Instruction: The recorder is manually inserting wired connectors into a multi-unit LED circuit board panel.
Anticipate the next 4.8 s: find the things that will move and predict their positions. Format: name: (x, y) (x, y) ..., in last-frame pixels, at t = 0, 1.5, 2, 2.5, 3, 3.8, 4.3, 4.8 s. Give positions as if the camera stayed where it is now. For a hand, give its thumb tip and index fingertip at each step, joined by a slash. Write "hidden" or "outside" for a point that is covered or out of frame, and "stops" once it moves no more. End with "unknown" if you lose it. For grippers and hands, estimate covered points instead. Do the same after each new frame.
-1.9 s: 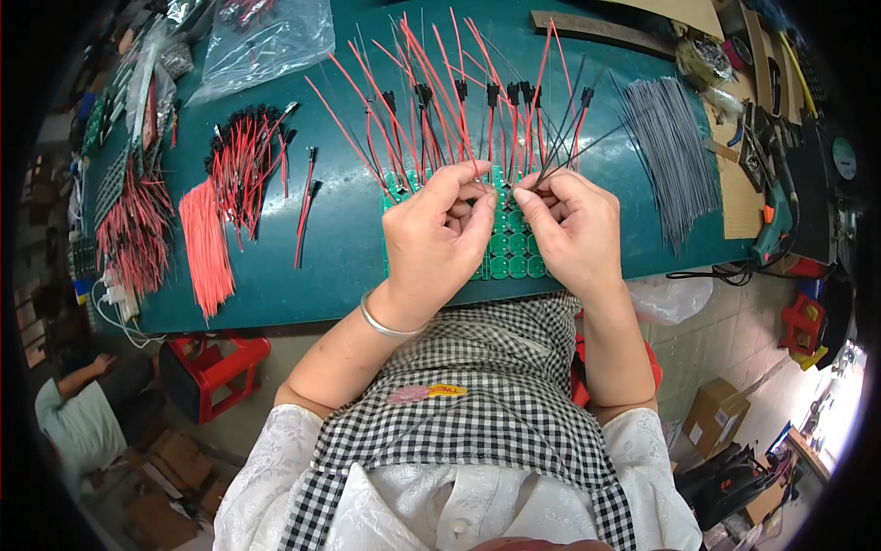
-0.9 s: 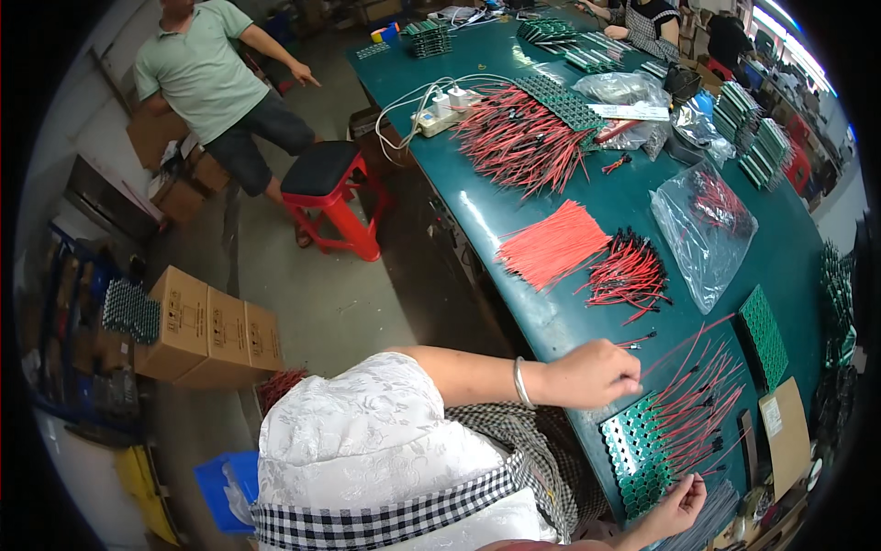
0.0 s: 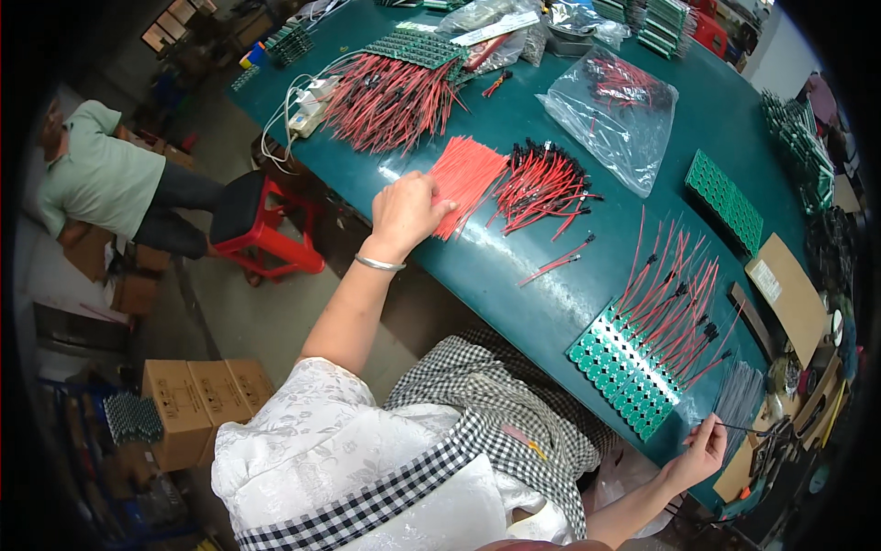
bunch of red wires: (443, 197) (542, 268) (662, 299) (670, 310) (667, 317) (660, 314) (663, 313) (680, 322)
bunch of gray wires: (741, 428) (713, 389) (711, 383) (704, 370) (692, 363) (719, 391) (718, 394) (714, 387)
left hand: (447, 202)/(431, 197) (550, 298)/(553, 295) (639, 361)/(643, 357) (655, 371)/(652, 365) (656, 373)/(654, 367) (653, 373)/(654, 369) (655, 372)/(653, 370) (650, 370)/(667, 357)
right hand: (713, 417)/(708, 417) (668, 383)/(665, 387) (668, 380)/(666, 384) (662, 378)/(667, 374) (663, 384)/(679, 363) (675, 389)/(673, 391) stops

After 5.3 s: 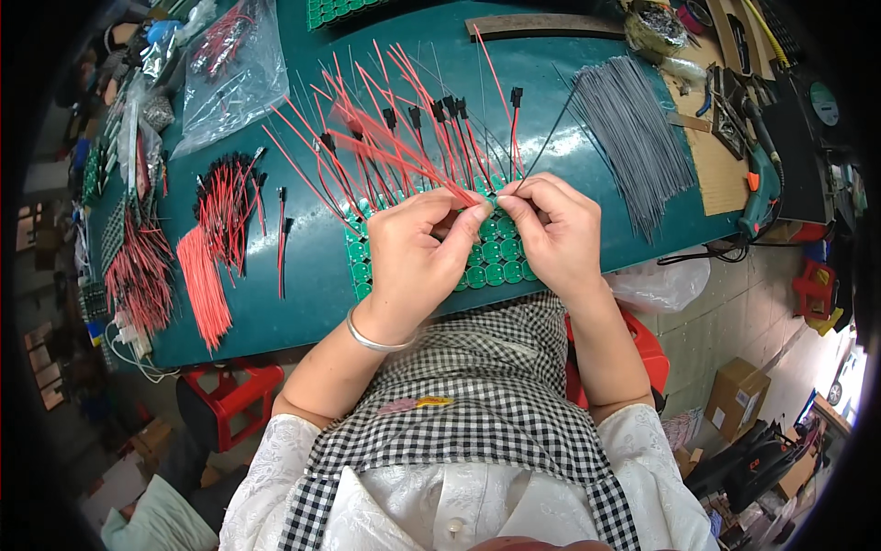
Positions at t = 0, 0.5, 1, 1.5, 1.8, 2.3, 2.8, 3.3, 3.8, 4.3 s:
bunch of red wires: (413, 158) (420, 149) (428, 148) (465, 129) (433, 120) (461, 122) (460, 135) (454, 135) (497, 127) (459, 163)
bunch of gray wires: hidden hidden (638, 156) (624, 153) (593, 172) (596, 151) (596, 152) (536, 121) (579, 183) (586, 178)
left hand: (476, 210)/(473, 202) (486, 210)/(478, 210) (487, 211)/(483, 201) (483, 206)/(482, 180) (473, 204)/(468, 168) (502, 204)/(498, 196) (503, 203)/(499, 201) (499, 202)/(496, 195) (505, 205)/(498, 189) (515, 209)/(509, 201)
right hand: (504, 198)/(510, 194) (581, 170)/(582, 153) (643, 167)/(649, 162) (599, 173)/(599, 174) (557, 186)/(556, 177) (531, 194)/(536, 194) (529, 195)/(531, 187) (520, 198)/(513, 174) (547, 198)/(543, 190) (549, 192)/(548, 185)

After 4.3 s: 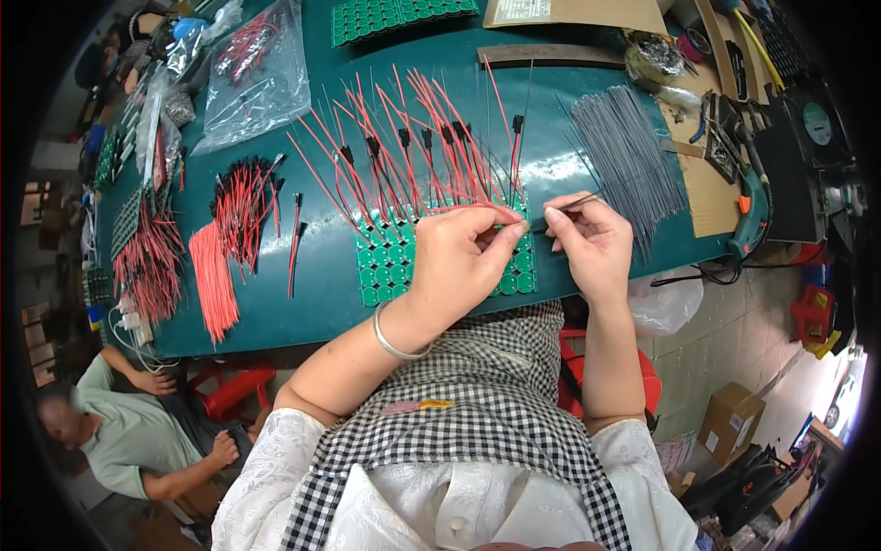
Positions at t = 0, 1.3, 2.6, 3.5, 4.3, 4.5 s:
bunch of red wires: (468, 182) (465, 171) (170, 227) hidden hidden hidden
bunch of gray wires: (584, 201) (556, 159) hidden hidden hidden hidden
red-black wire with connector: (294, 259) (294, 259) (294, 259) (309, 254) (439, 256) (422, 230)
left hand: (516, 227)/(511, 219) (519, 220)/(515, 212) (203, 258)/(191, 242) (307, 265)/(297, 269) (374, 293)/(364, 288) (307, 240)/(289, 233)
right hand: (549, 212)/(548, 206) (536, 217)/(530, 183) (531, 219)/(548, 223) (507, 256)/(514, 254) (416, 270)/(413, 266) (403, 244)/(400, 236)

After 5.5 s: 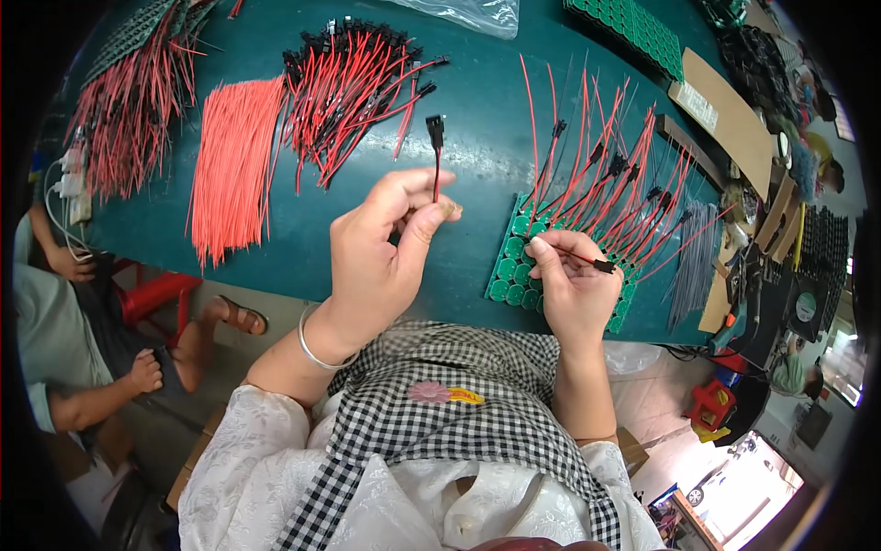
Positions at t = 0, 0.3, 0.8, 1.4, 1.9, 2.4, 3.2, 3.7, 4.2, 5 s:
red-black wire with connector: (570, 255) (566, 252) (570, 257) (567, 258) (560, 220) (551, 188) stops
red-black wire with connector: (436, 172) (444, 211) (449, 215) (452, 218) (454, 215) (534, 290) (575, 256) (576, 256) (571, 243) (574, 213)
red-black wire with connector: hidden hidden hidden hidden hidden hidden (435, 157) (431, 167) (387, 152) (617, 277)
left hand: (436, 202)/(437, 180) (442, 225)/(445, 215) (449, 227)/(448, 224) (452, 229)/(450, 224) (452, 230)/(452, 222) (501, 298)/(505, 291) (420, 174)/(395, 175) (418, 174)/(405, 173) (389, 178)/(410, 177) (508, 300)/(520, 258)
right hand: (535, 238)/(537, 236) (536, 236)/(537, 236) (538, 239)/(544, 238) (537, 242)/(546, 243) (523, 228)/(542, 243) (521, 281)/(526, 271) (548, 248)/(549, 243) (554, 244)/(556, 241) (546, 240)/(554, 244) (580, 282)/(580, 273)

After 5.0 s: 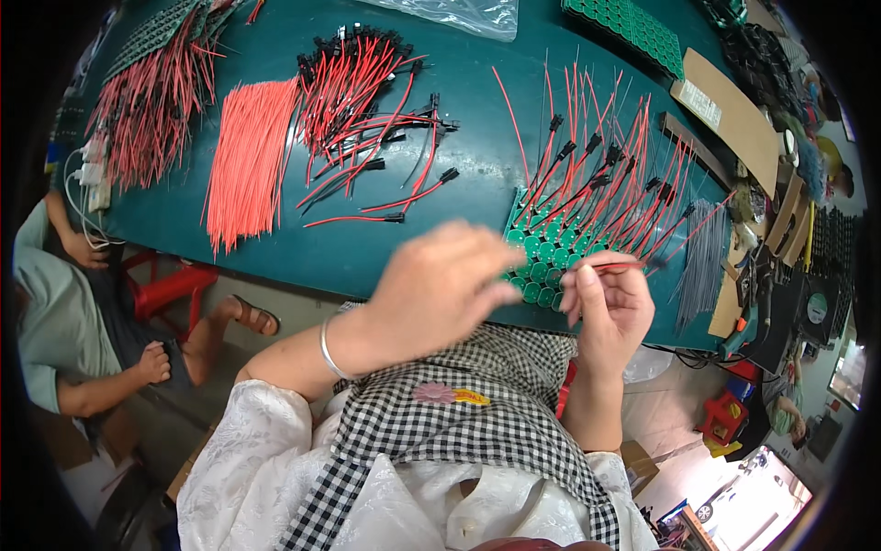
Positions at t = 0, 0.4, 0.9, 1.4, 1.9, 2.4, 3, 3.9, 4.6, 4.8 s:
red-black wire with connector: (614, 264) (606, 264) (593, 257) (591, 251) (593, 247) (589, 240) (591, 243) (571, 217) hidden hidden
red-black wire with connector: hidden hidden (379, 93) (361, 149) (439, 173) (440, 173) (439, 174) (477, 208) (587, 299) (570, 275)
left hand: (503, 286)/(513, 243) (403, 140)/(386, 115) (367, 103)/(366, 118) (362, 172)/(388, 165) (435, 219)/(450, 222) (434, 221)/(449, 224) (432, 223)/(448, 225) (442, 228)/(463, 222) (525, 309)/(527, 306) (514, 297)/(516, 297)
right hand: (576, 270)/(576, 261) (572, 249)/(576, 245) (565, 244)/(567, 240) (565, 240)/(567, 240) (567, 238)/(569, 243) (569, 235)/(574, 239) (566, 237)/(572, 238) (556, 228)/(567, 241) (551, 308)/(549, 296) (557, 298)/(559, 281)

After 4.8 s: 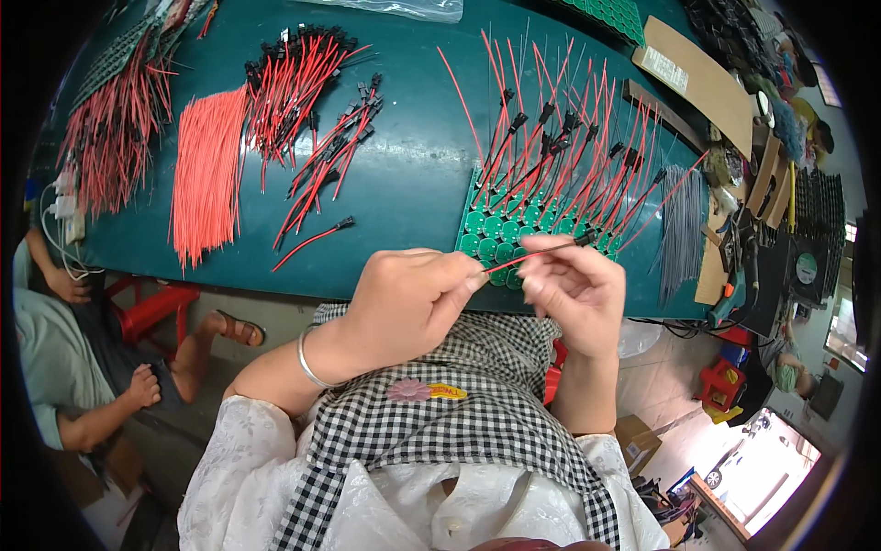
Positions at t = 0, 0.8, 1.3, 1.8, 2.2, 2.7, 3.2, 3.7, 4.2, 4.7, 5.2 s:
red-black wire with connector: (534, 253) (578, 237) (573, 234) (566, 234) (558, 201) hidden hidden hidden hidden hidden hidden
red-black wire with connector: (312, 238) (338, 218) (394, 220) (404, 221) (402, 216) (525, 285) (588, 250) (588, 239) (587, 236) (583, 234) (569, 237)
red-black wire with connector: hidden hidden hidden hidden hidden hidden hidden (333, 113) (365, 181) (434, 226) (432, 223)
left hand: (476, 283)/(479, 282) (351, 219)/(340, 209) (385, 217)/(383, 198) (403, 224)/(398, 231) (410, 227)/(410, 233) (501, 304)/(499, 296) (337, 141)/(319, 136) (327, 132)/(326, 139) (377, 200)/(368, 196) (424, 236)/(420, 234) (430, 237)/(421, 235)
right hand: (522, 279)/(522, 261) (548, 223)/(551, 221) (545, 220)/(550, 221) (545, 221)/(552, 228) (531, 211)/(548, 222) (530, 270)/(527, 265) (560, 237)/(561, 238) (551, 227)/(554, 226) stops

